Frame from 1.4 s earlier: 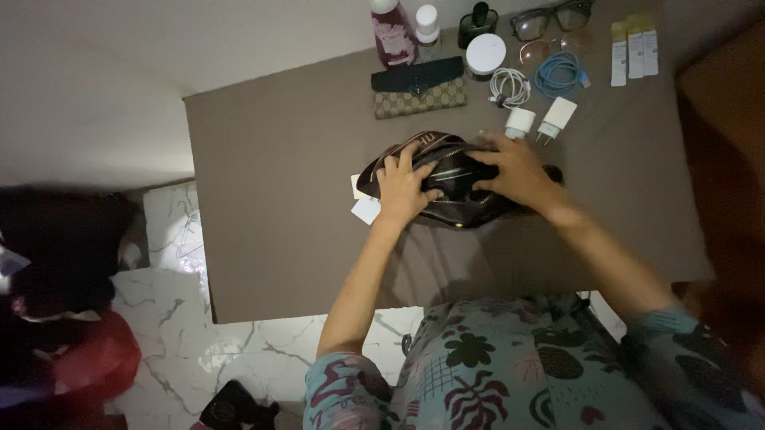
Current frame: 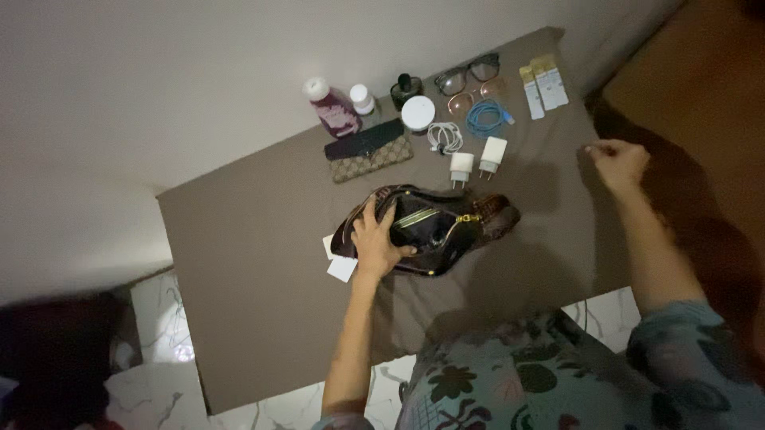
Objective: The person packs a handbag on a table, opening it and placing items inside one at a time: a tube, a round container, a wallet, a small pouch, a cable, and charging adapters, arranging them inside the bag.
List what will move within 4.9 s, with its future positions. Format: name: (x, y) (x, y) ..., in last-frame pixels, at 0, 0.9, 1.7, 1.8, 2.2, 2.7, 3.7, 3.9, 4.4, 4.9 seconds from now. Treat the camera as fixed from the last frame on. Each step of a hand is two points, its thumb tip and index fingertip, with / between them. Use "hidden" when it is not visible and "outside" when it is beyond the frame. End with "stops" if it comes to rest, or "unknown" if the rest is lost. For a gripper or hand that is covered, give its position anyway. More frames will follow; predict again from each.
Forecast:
white and gold sachet: (556, 80) (556, 80) (557, 81) (557, 82) (568, 88) (462, 187) (419, 217) (418, 217) hidden hidden
right hand: (589, 148)/(591, 142) (552, 91)/(568, 88) (554, 100)/(562, 93) (558, 92)/(563, 89) (568, 105)/(569, 102) (469, 195)/(466, 185) (447, 216)/(440, 211) (448, 217)/(444, 213) (444, 213)/(446, 214) (437, 211)/(438, 212)

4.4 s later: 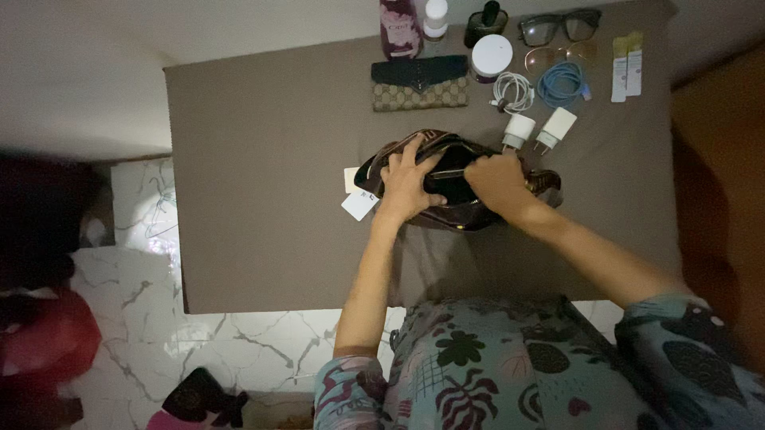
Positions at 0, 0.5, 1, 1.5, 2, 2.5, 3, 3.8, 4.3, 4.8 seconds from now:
white and gold sachet: (635, 63) (635, 63) (635, 63) (635, 63) (635, 63) (635, 63) (635, 63) (628, 65) (651, 58) (472, 158)
right hand: (479, 177)/(480, 178) (472, 172)/(473, 174) (475, 174)/(478, 179) (587, 156)/(599, 137) (712, 103)/(733, 80) outside outside (617, 77)/(632, 78) (642, 68)/(641, 62) (481, 162)/(483, 152)

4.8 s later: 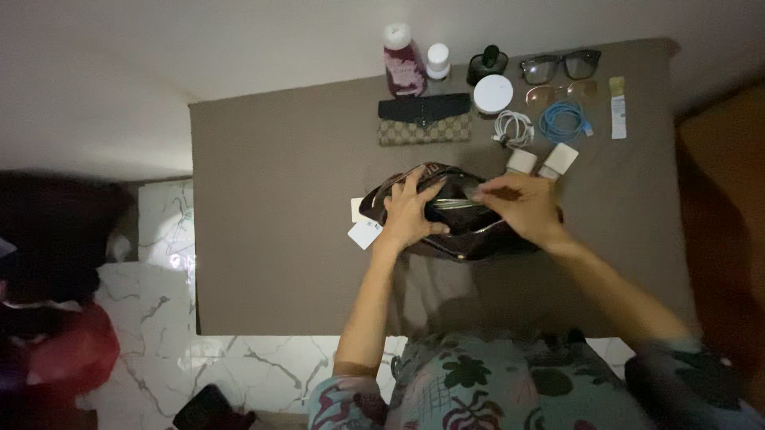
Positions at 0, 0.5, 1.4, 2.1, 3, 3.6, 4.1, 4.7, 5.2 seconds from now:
white and gold sachet: (473, 192) (453, 204) hidden hidden hidden hidden hidden hidden hidden
white and gold sachet: (618, 107) (618, 107) (618, 107) (618, 107) (621, 122) (526, 191) (453, 207) hidden hidden
right hand: (482, 196)/(484, 186) (475, 206)/(472, 200) (472, 204)/(473, 203) (536, 176)/(537, 169) (609, 129)/(619, 128) (531, 192)/(530, 183) (481, 214)/(475, 202) (472, 208)/(472, 204) (468, 210)/(468, 209)

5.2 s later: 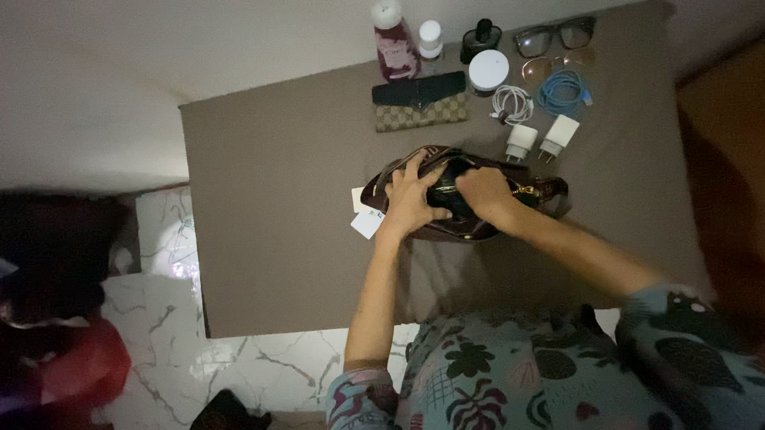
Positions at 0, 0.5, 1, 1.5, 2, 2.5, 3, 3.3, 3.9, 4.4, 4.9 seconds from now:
left hand: (448, 226)/(447, 169) (448, 220)/(445, 165) (446, 224)/(443, 168) (447, 208)/(442, 181) (495, 200)/(494, 191) (495, 190)/(487, 187) (490, 195)/(485, 193) (487, 198)/(484, 192) (465, 199)/(461, 195) (442, 209)/(439, 207) (436, 211)/(435, 209)
right hand: (471, 192)/(471, 191) (535, 165)/(533, 154) (482, 199)/(493, 184) (498, 224)/(489, 178) (498, 222)/(489, 177) (498, 220)/(491, 175) (494, 225)/(489, 177) (493, 228)/(487, 177) (491, 225)/(486, 181) (491, 221)/(492, 182) (492, 220)/(493, 183)

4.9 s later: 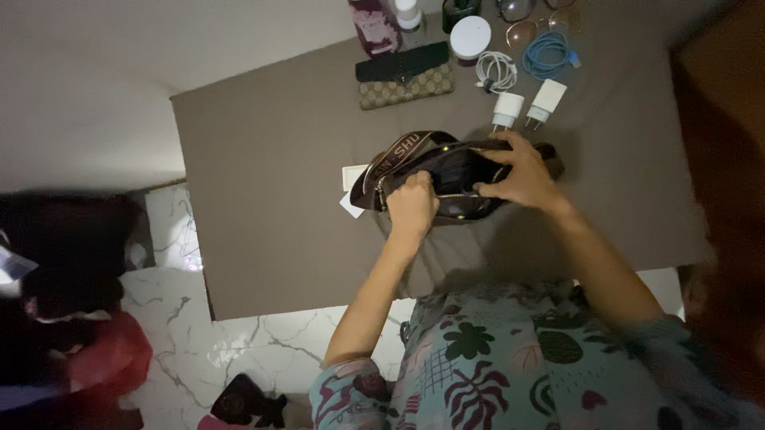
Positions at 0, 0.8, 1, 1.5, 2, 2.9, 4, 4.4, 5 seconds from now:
left hand: (426, 186)/(425, 184) (415, 188)/(415, 189) (415, 189)/(414, 189) (407, 191)/(406, 186) (406, 187)/(404, 186) (467, 256)/(462, 221) (441, 221)/(440, 192) (378, 93)/(373, 85) (405, 85)/(390, 74)
right hand: (481, 191)/(481, 154) (482, 195)/(485, 159) (481, 196)/(486, 161) (478, 195)/(480, 164) (481, 191)/(483, 159) (484, 196)/(479, 180) (475, 200)/(485, 173) (481, 201)/(492, 174) (478, 205)/(485, 178)

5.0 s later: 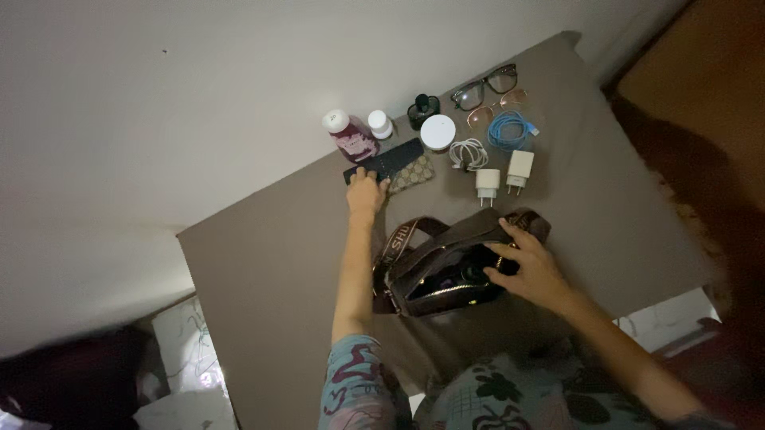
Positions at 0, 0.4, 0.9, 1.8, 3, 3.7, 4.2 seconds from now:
round jar with white lid: (438, 133) (438, 133) (438, 133) (438, 136) (463, 269) (452, 252) (458, 246)
left hand: (390, 177)/(373, 170) (388, 180)/(367, 162) (400, 173)/(384, 152) (449, 149)/(435, 131) (473, 282)/(440, 259) (470, 259)/(437, 239) (476, 251)/(432, 237)
right hand: (487, 274)/(486, 247) (487, 274)/(485, 247) (485, 275)/(484, 247) (488, 277)/(488, 252) (487, 279)/(477, 243) (483, 276)/(475, 245) (508, 285)/(492, 254)

